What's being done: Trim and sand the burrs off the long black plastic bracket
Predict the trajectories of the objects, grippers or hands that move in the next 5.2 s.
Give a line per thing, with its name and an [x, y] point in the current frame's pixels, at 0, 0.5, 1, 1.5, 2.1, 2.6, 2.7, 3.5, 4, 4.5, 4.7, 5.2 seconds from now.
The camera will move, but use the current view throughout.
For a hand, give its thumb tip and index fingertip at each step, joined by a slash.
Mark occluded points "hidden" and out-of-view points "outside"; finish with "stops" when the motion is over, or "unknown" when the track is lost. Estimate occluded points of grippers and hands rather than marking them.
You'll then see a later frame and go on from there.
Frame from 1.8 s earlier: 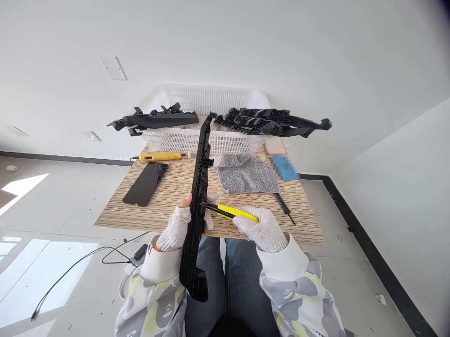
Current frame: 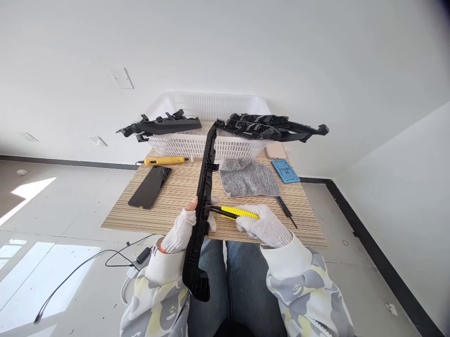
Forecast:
long black plastic bracket: [202, 208] [201, 206] [201, 205] [202, 203] [203, 200] [201, 198] [201, 198] [200, 203] stops
yellow and black utility knife: [233, 213] [240, 203] [242, 203] [233, 214] [233, 214] [230, 209] stops
left hand: [203, 196]/[220, 203] [206, 212]/[218, 196] [200, 196]/[218, 198] [191, 189]/[221, 196] stops
right hand: [237, 222]/[228, 215] [241, 209]/[233, 206] [241, 211]/[239, 215] [229, 223]/[226, 216] [228, 222]/[229, 209] [225, 216]/[229, 218] [225, 217]/[231, 223] [227, 215]/[241, 228] [227, 216]/[239, 227] [228, 216]/[242, 228] stops

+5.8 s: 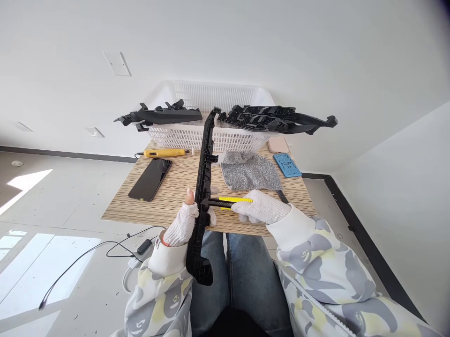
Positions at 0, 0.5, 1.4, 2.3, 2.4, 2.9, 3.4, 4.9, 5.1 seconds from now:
yellow and black utility knife: [229, 202] [233, 202] [231, 205] [229, 203] [229, 203] [228, 204] [228, 204] [235, 211] [235, 210]
left hand: [192, 184]/[219, 191] [193, 185]/[222, 190] [190, 184]/[221, 191] [193, 182]/[220, 188] [192, 181]/[219, 188] [193, 181]/[219, 189] [191, 182]/[219, 189] [202, 190]/[217, 201] [204, 189]/[214, 207]
right hand: [230, 208]/[245, 220] [232, 208]/[244, 220] [229, 211]/[241, 218] [228, 210]/[241, 222] [229, 210]/[242, 223] [227, 211]/[241, 222] [227, 211]/[241, 223] [234, 217]/[223, 201] [231, 217]/[222, 203]

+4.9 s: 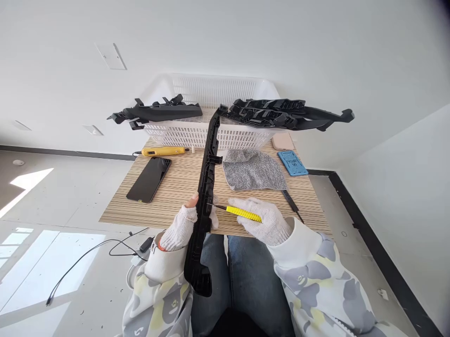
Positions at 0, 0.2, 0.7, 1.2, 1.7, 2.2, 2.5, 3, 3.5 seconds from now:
yellow and black utility knife: [238, 213] [237, 212] [234, 210] [231, 207] stops
left hand: [202, 192]/[218, 202] [204, 192]/[215, 209] [201, 191]/[212, 212] [203, 189]/[205, 213] [202, 188]/[207, 207] [199, 190]/[205, 211] [199, 190]/[204, 211] [203, 189]/[207, 208] [203, 190]/[203, 210]
right hand: [236, 218]/[225, 202] [233, 219]/[224, 204] [228, 218]/[222, 204] [226, 216]/[220, 208] [225, 215]/[221, 212] [225, 214]/[224, 215] [224, 217]/[225, 216] [226, 216]/[226, 216] [227, 214]/[221, 211]

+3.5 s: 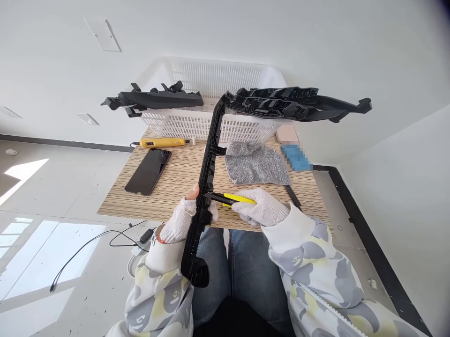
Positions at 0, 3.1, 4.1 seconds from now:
long black plastic bracket: [205, 188] [203, 195] [211, 198]
yellow and black utility knife: [232, 199] hidden [259, 175]
left hand: [205, 183]/[204, 203] [208, 186]/[215, 185] [218, 188]/[220, 186]

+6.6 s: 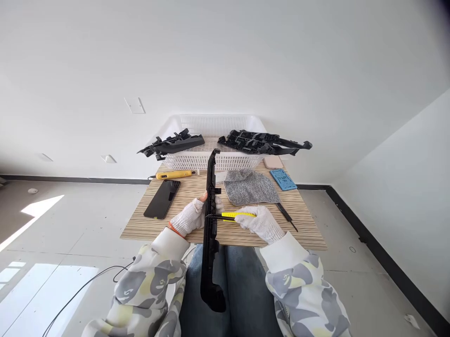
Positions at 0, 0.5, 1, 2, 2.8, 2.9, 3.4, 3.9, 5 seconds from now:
long black plastic bracket: [210, 227] [206, 228] [207, 227] [208, 223] [208, 223] [208, 224] [210, 234] [212, 244] [212, 245]
yellow and black utility knife: [233, 216] [234, 216] [232, 217] [235, 212] [231, 219] [233, 212] [235, 215] [240, 209] [242, 205]
right hand: [234, 216]/[233, 216] [232, 217]/[233, 218] [233, 217]/[233, 219] [234, 213]/[234, 219] [232, 215]/[232, 219] [232, 215]/[232, 219] [237, 212]/[239, 221] [246, 202]/[253, 218] [246, 202]/[253, 215]

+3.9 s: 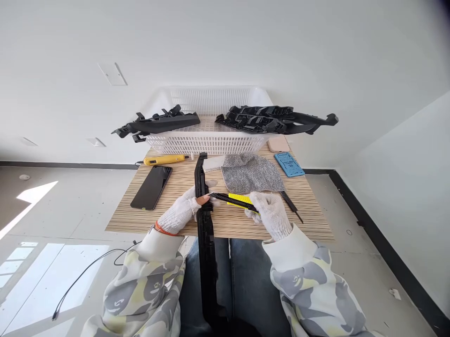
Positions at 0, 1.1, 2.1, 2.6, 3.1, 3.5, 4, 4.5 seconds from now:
yellow and black utility knife: [238, 200] [240, 195] [233, 206] [234, 202] [240, 196] [239, 201] [241, 198] [247, 191]
left hand: [213, 193]/[214, 184] [201, 184]/[212, 199] [202, 184]/[216, 195] [220, 220]/[220, 207] [218, 208]/[219, 201] [218, 208]/[219, 200] [221, 209]/[219, 200] [222, 207]/[220, 200]
right hand: [244, 193]/[252, 209] [244, 191]/[252, 206] [234, 205]/[235, 210] [235, 203]/[233, 204] [242, 200]/[239, 196] [240, 204]/[236, 194] [240, 204]/[236, 196] [241, 199]/[238, 197]

